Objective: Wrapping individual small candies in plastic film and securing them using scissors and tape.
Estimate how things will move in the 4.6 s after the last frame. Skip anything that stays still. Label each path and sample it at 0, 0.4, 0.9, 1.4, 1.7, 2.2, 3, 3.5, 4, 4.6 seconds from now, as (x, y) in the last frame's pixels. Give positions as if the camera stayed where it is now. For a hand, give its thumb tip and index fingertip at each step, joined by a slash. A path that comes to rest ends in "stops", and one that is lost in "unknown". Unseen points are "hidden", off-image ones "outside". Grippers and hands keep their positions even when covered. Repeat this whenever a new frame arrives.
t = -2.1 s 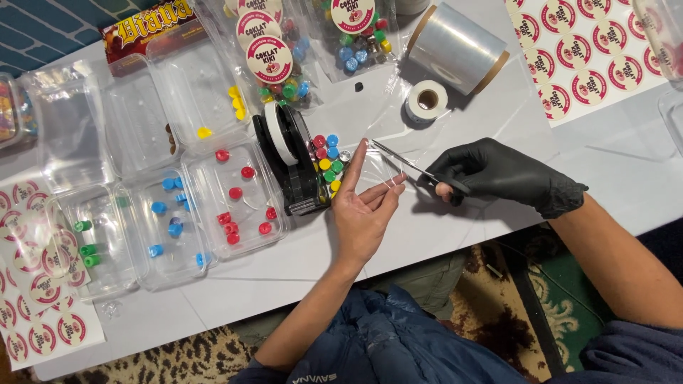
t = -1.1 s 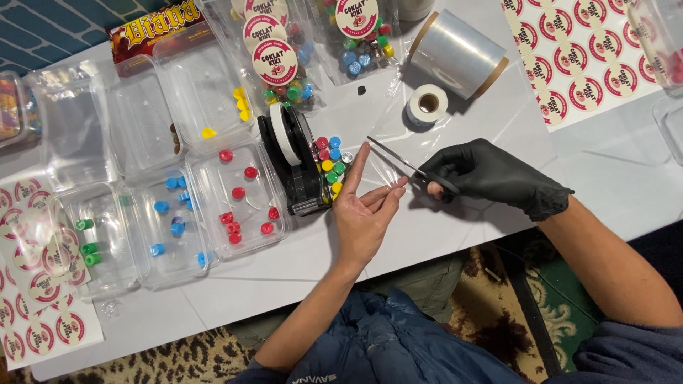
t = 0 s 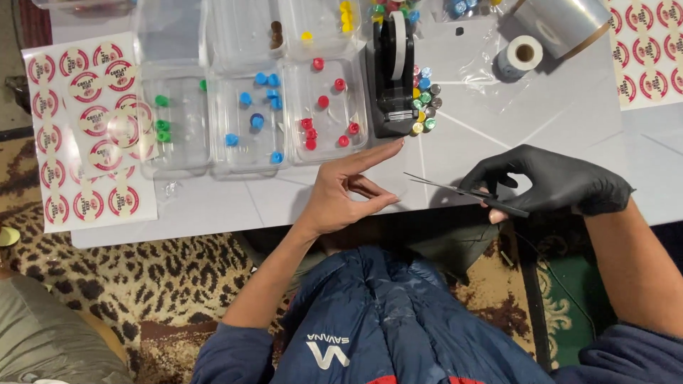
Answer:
black-handled scissors: (461, 191) (420, 196) (409, 195) (412, 195) (450, 183) (480, 166) (591, 143) (571, 146) (561, 142) (566, 149)
small piece of clear tape: (400, 179) (375, 192) (369, 194) (371, 194) (357, 199) (372, 197) (495, 178) (528, 174) (529, 170) (520, 166)
left hand: (390, 198)/(396, 144) (366, 211)/(369, 157) (361, 212)/(365, 159) (361, 212)/(367, 158) (350, 205)/(354, 151) (367, 202)/(369, 144) (487, 178)/(510, 117) (521, 172)/(554, 121) (521, 169)/(558, 118) (509, 167)/(553, 113)
right hand: (483, 223)/(460, 185) (440, 228)/(422, 197) (427, 225)/(412, 196) (431, 205)/(417, 189) (468, 198)/(449, 171) (508, 179)/(501, 159) (627, 158)/(619, 137) (605, 159)/(605, 138) (599, 149)/(582, 144) (610, 155)/(594, 137)

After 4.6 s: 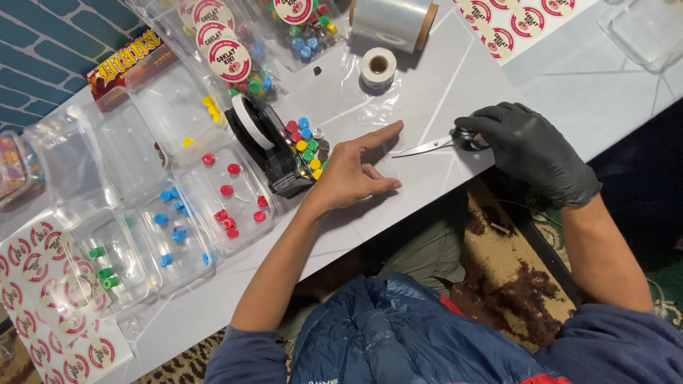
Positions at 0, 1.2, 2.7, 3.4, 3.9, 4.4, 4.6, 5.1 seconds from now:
black-handled scissors: (443, 142) (442, 129) (423, 136) (398, 139) (408, 140) (380, 140) stops
small piece of clear tape: (400, 183) (398, 181) hidden (362, 215) (346, 223) (347, 224) (345, 225) (344, 228)
left hand: (393, 187)/(403, 125) (391, 184)/(400, 119) (368, 210)/(392, 165) (362, 222)/(353, 172) (342, 225)/(326, 181) (343, 227)/(328, 184) (341, 227)/(325, 183) (331, 232)/(312, 191)
right hand: (482, 132)/(459, 122) (477, 130)/(457, 124) (461, 131)/(441, 114) (423, 153)/(416, 138) (436, 145)/(425, 128) (411, 146)/(404, 130) (414, 143)/(406, 127) (356, 229)/(347, 191)

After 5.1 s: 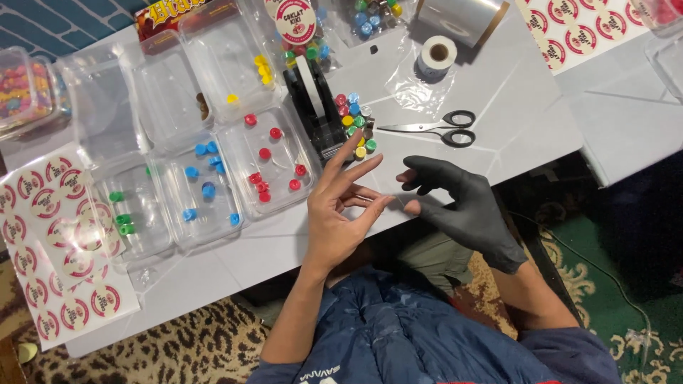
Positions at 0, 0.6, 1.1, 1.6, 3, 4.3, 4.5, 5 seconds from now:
small piece of clear tape: (399, 199) (375, 197) (353, 200) (313, 218) (315, 196) (305, 195) (304, 196) hidden
left hand: (387, 201)/(379, 156) (349, 208)/(350, 171) (315, 217)/(313, 174) (314, 236)/(286, 187) (311, 217)/(307, 199) (302, 219)/(295, 199) (299, 221)/(294, 201) (290, 219)/(290, 197)
right hand: (409, 203)/(406, 164) (386, 195)/(380, 170) (357, 201)/(353, 180) (317, 216)/(295, 188) (316, 192)/(310, 172) (318, 195)/(308, 176) (321, 193)/(311, 178) (246, 264)/(215, 257)

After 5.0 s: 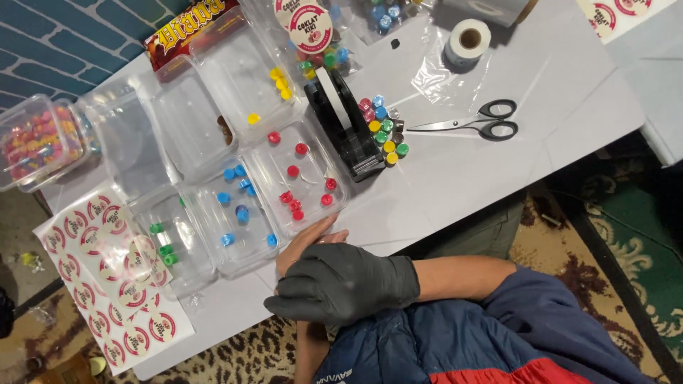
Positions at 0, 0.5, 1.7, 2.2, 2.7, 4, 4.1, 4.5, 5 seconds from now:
small red candy: hidden hidden (323, 221) (358, 224) (351, 236) (323, 239) (322, 239) (325, 242) (362, 237)
left hand: (330, 238)/(329, 215) (328, 237)/(319, 218) (319, 244)/(308, 222) (324, 244)/(310, 223) (325, 244)/(312, 224) (325, 248)/(313, 226) (326, 248)/(313, 226) (328, 252)/(317, 231) (331, 252)/(306, 213)
right hand: (298, 298)/(269, 296) (335, 150)/(327, 144) (331, 219)/(318, 206) (359, 234)/(359, 207) (363, 238)/(359, 238) (332, 241)/(331, 231) (332, 241)/(331, 230) (329, 246)/(338, 210) (364, 240)/(369, 208)

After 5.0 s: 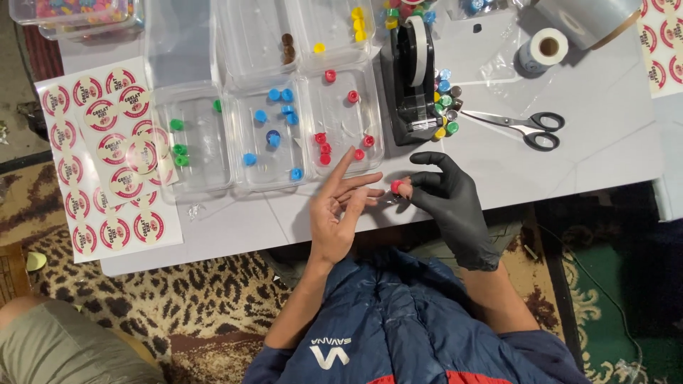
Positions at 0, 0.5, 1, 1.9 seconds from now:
small red candy: (397, 187) (412, 190) (408, 184) (405, 179)
left hand: (366, 191)/(352, 148) (412, 197)/(395, 152) (407, 190)/(394, 151) (403, 186)/(394, 154)
right hand: (402, 187)/(410, 162) (421, 194)/(421, 171) (423, 180)/(423, 164) (416, 179)/(425, 155)

